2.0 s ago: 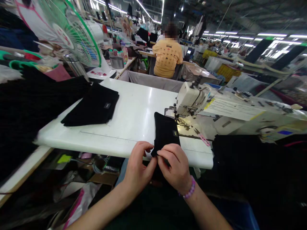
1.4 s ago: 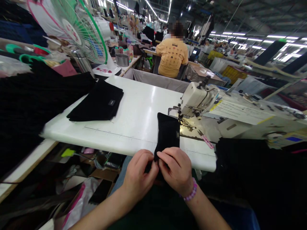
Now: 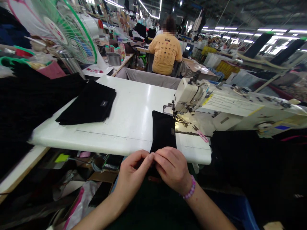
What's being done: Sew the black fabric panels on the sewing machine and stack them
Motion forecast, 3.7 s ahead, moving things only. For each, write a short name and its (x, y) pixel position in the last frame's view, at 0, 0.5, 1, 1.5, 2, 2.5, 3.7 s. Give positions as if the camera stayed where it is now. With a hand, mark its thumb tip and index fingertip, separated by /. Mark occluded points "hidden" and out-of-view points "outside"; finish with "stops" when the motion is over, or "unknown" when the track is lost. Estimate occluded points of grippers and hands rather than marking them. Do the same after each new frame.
black fabric panel with small label: (164, 134) (167, 141) (166, 141) (170, 138) (169, 131) (167, 126) (165, 105)
left hand: (152, 157)/(151, 166) (151, 163)/(147, 164) (150, 161)/(145, 168) (174, 162)/(178, 157) (177, 144)/(181, 137) (175, 136)/(177, 129) (172, 122)/(173, 122)
right hand: (158, 160)/(151, 155) (180, 157)/(178, 162) (180, 151)/(179, 160) (181, 152)/(179, 160) (182, 157)/(178, 158) (180, 150)/(176, 151) (173, 124)/(173, 123)

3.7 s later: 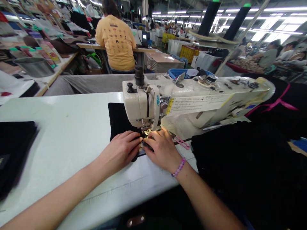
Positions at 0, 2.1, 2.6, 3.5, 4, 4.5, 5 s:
black fabric panel with small label: (123, 127) hidden outside stops
black fabric panel with small label: hidden outside (153, 179) outside outside hidden hidden
right hand: (143, 147)/(144, 144) outside (208, 208)/(189, 171) outside outside outside outside

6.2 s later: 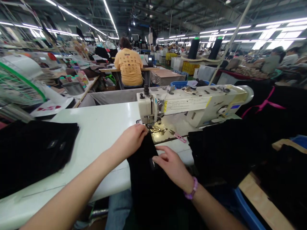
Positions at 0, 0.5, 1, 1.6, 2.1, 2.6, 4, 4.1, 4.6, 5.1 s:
black fabric panel with small label: (146, 167) (143, 163) (142, 163) (144, 163) (141, 160) (137, 160) (143, 163) (143, 164) (143, 162) (142, 158)
left hand: (145, 132)/(146, 137) (146, 131)/(145, 134) (146, 130)/(145, 134) (144, 132)/(144, 128) (131, 206)/(126, 204) (125, 203)/(126, 205) (125, 198)/(131, 208) (125, 198)/(132, 208) (149, 189)/(149, 179) (156, 176)/(157, 176)
right hand: (152, 159)/(152, 152) (151, 152)/(150, 146) (150, 150)/(149, 143) (154, 151)/(152, 146) (137, 197)/(131, 195) (134, 197)/(127, 194) (161, 173)/(160, 183) (161, 171)/(161, 182) (160, 170)/(161, 180) (163, 176)/(160, 176)

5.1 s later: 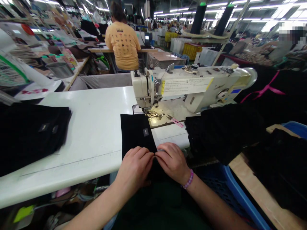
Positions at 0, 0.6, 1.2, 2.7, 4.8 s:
black fabric panel with small label: (138, 141) (134, 128) (134, 113) (120, 101) hidden
left hand: (151, 157)/(153, 156) (149, 140)/(151, 132) (146, 133)/(148, 131) (141, 117)/(139, 109) (146, 138)/(146, 120)
right hand: (158, 156)/(156, 156) (155, 150)/(151, 152) (151, 134)/(149, 135) (148, 135)/(145, 132) (214, 113)/(209, 108)

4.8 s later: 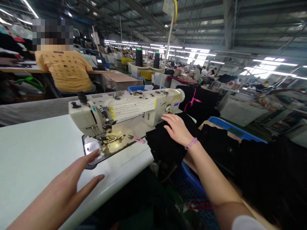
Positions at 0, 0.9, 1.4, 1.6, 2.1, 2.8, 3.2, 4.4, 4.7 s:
black fabric panel with small label: (170, 141) (163, 127) (188, 102) (171, 120) (97, 210) (121, 190) (114, 192) (107, 200) (105, 204)
left hand: (100, 176)/(99, 153) (153, 132)/(148, 134) (175, 119)/(174, 118) (161, 134)/(166, 140) (110, 174)/(121, 166) (100, 196)/(119, 171) (97, 191)/(104, 167) (99, 173)/(110, 167) (99, 173)/(108, 168)
right hand: (164, 127)/(160, 124) (162, 92)/(164, 93) (214, 75)/(221, 62) (184, 111)/(177, 104) outside (129, 155)/(126, 157) (125, 157)/(125, 161) (111, 171)/(111, 168) (111, 171)/(113, 170)

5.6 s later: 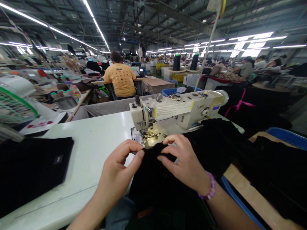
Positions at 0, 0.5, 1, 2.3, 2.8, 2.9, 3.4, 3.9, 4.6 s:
black fabric panel with small label: (151, 176) (144, 175) (149, 173) (139, 168) (138, 168) (138, 168) (139, 168) (137, 167) (132, 165)
left hand: (142, 152)/(144, 154) (110, 154)/(109, 151) (145, 152)/(155, 152) (140, 137)/(140, 140) (140, 136)/(140, 140) (140, 136)/(140, 140) (141, 136)/(140, 139) (123, 189)/(123, 190) (123, 204)/(125, 204)
right hand: (160, 156)/(162, 157) (164, 148)/(162, 147) (151, 154)/(150, 149) (143, 158)/(144, 149) (143, 157)/(144, 148) (143, 157)/(144, 148) (142, 156)/(143, 148) (149, 186)/(138, 175) (132, 197)/(125, 196)

